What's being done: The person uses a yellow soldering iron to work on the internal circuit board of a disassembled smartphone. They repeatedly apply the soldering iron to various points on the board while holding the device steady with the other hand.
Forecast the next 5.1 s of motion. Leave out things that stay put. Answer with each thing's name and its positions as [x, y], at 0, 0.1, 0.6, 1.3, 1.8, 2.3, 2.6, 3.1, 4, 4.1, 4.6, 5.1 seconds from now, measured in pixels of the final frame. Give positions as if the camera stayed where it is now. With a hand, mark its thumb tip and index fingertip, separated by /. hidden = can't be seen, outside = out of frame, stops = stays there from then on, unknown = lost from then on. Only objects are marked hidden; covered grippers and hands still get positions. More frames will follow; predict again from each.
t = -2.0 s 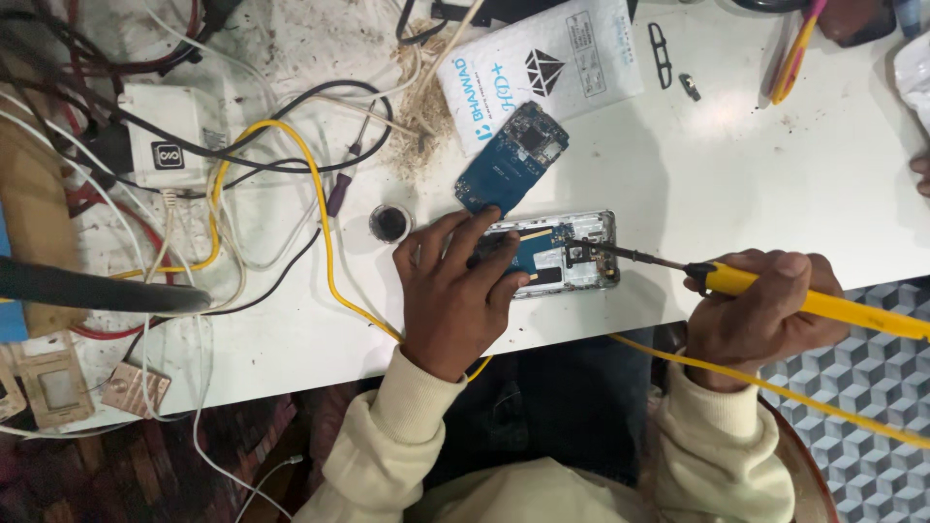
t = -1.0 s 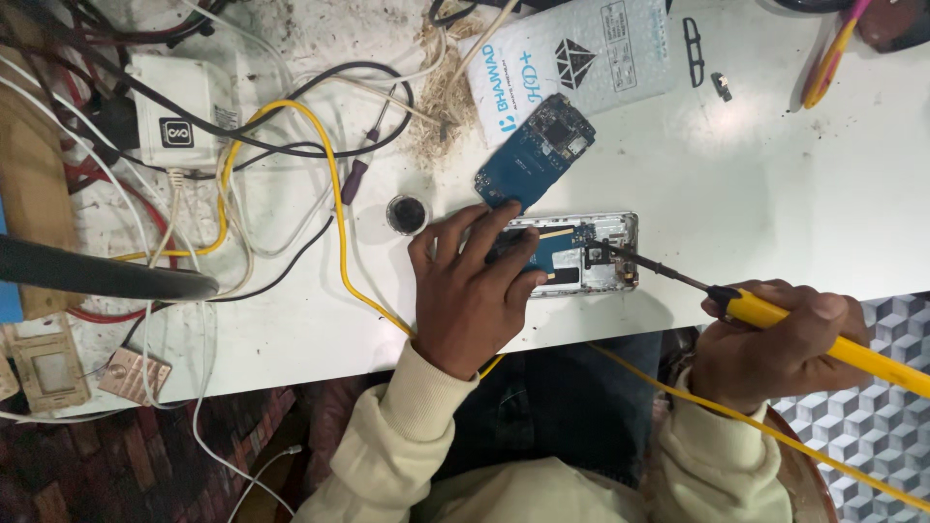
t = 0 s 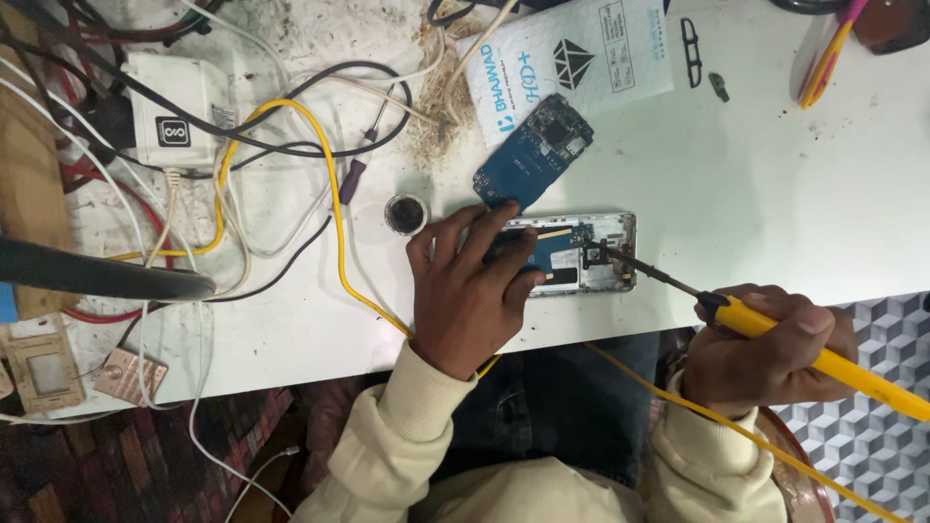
yellow soldering iron: [756, 325] [756, 324] [746, 330] [750, 316] [750, 315] [749, 315] [750, 313] [762, 310] [776, 303] [771, 292] stops
right hand: [825, 304]/[774, 317] [825, 302]/[771, 318] [815, 301]/[773, 329] [814, 286]/[763, 309] [817, 291]/[766, 309] [813, 288]/[765, 312] [812, 289]/[765, 310] [803, 286]/[750, 296] [794, 280]/[762, 288] [769, 282]/[777, 277] [795, 264]/[757, 283] [790, 271]/[761, 285]

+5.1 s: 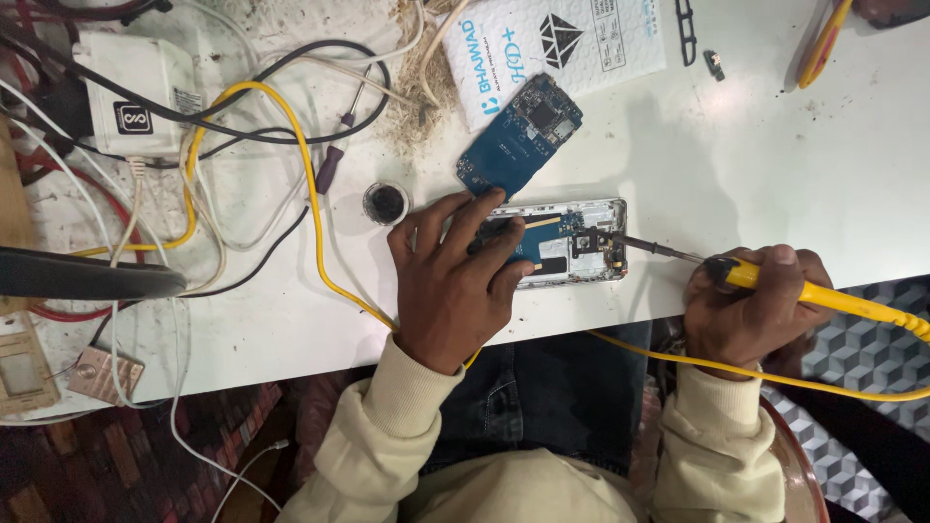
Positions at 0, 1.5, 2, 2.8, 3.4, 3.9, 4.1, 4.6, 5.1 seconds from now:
left hand: [528, 270]/[518, 231] [533, 277]/[507, 217] [519, 266]/[511, 221] [527, 274]/[513, 221] [528, 272]/[515, 226] [528, 280]/[515, 227] [526, 278]/[516, 227] [540, 285]/[513, 214] [529, 281]/[517, 228]
right hand: [782, 256]/[753, 270] [746, 256]/[760, 246] [777, 245]/[739, 272] [777, 246]/[733, 272] [782, 248]/[740, 272] [776, 245]/[733, 275] [769, 246]/[728, 275] stops

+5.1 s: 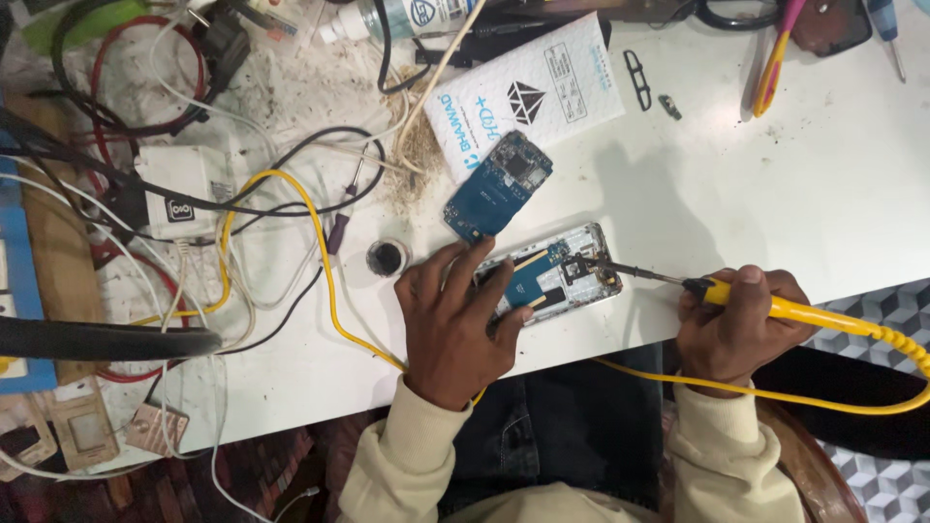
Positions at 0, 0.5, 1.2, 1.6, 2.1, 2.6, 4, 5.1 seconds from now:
yellow soldering iron: [738, 298] [742, 304] [726, 323] [716, 328] [723, 329] [737, 312] stops
right hand: [751, 267]/[725, 298] [760, 269]/[723, 301] [746, 282]/[719, 316] [730, 281]/[715, 320] [743, 285]/[717, 317] [762, 277]/[726, 312] [753, 277]/[715, 306] [736, 281]/[742, 271]

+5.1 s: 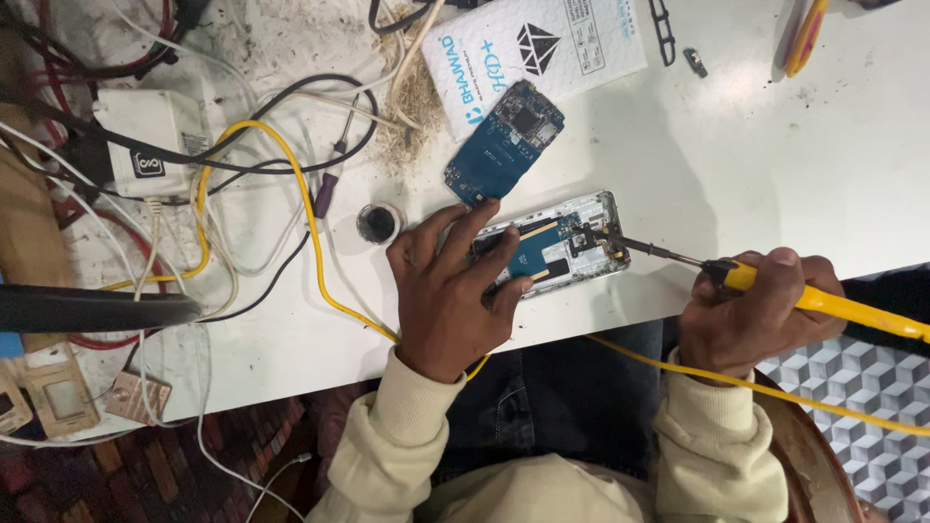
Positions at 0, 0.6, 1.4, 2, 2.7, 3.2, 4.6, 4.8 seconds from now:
yellow soldering iron: [763, 285] [760, 289] [764, 284] [753, 302] [762, 292] [762, 298] stops
right hand: [761, 257]/[771, 247] [791, 252]/[756, 289] [789, 249]/[750, 277] [761, 290]/[782, 257] [794, 260]/[751, 288] [767, 281]/[781, 268] [759, 277]/[809, 264] [782, 283]/[780, 272]

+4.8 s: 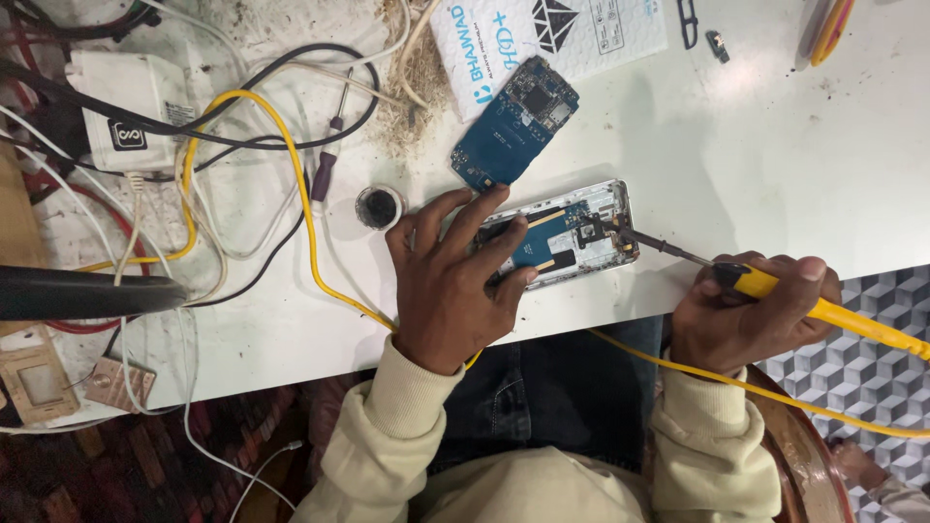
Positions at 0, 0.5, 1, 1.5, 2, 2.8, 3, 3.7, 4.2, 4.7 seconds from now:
yellow soldering iron: [772, 291] [768, 291] [769, 291] [771, 291] [762, 285] [761, 281] [760, 282] [752, 320] [744, 331] [743, 331]
right hand: [796, 272]/[790, 260] [814, 262]/[760, 275] [801, 256]/[767, 277] [771, 276]/[816, 259] [793, 250]/[753, 276] [789, 247]/[745, 275] [770, 250]/[774, 256] [772, 290]/[789, 280] [769, 292]/[780, 299] [718, 282]/[772, 293]

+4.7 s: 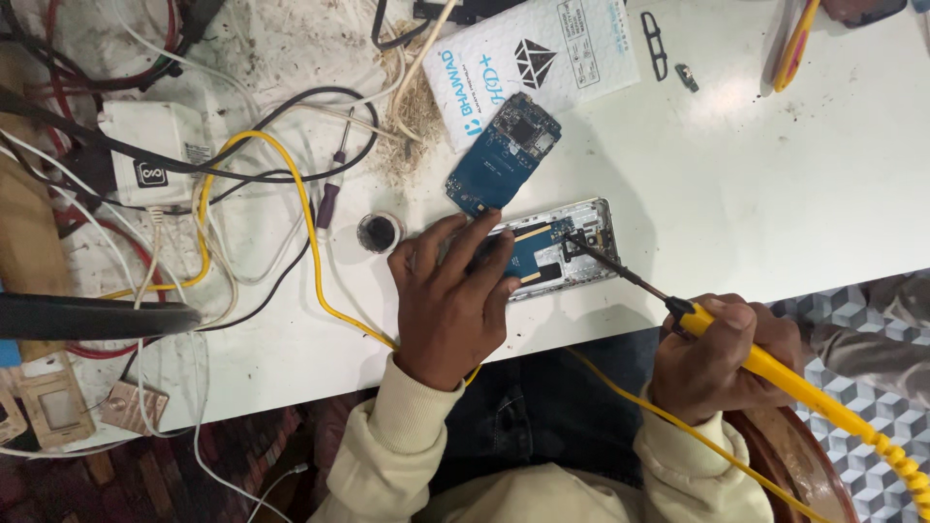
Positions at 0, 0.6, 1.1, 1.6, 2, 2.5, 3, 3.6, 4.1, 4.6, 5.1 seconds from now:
yellow soldering iron: [718, 338] [729, 331] [731, 343] [728, 347] [746, 363] [751, 316] [746, 309] [743, 320] [733, 310] [737, 312] [740, 315]
right hand: [694, 293]/[739, 300] [764, 301]/[731, 306] [674, 305]/[765, 318] [733, 299]/[763, 313] [774, 325]/[803, 358] [715, 284]/[785, 298] [715, 280]/[773, 274] [712, 283]/[800, 312] [718, 281]/[774, 316] [707, 286]/[785, 308] [726, 286]/[754, 297]

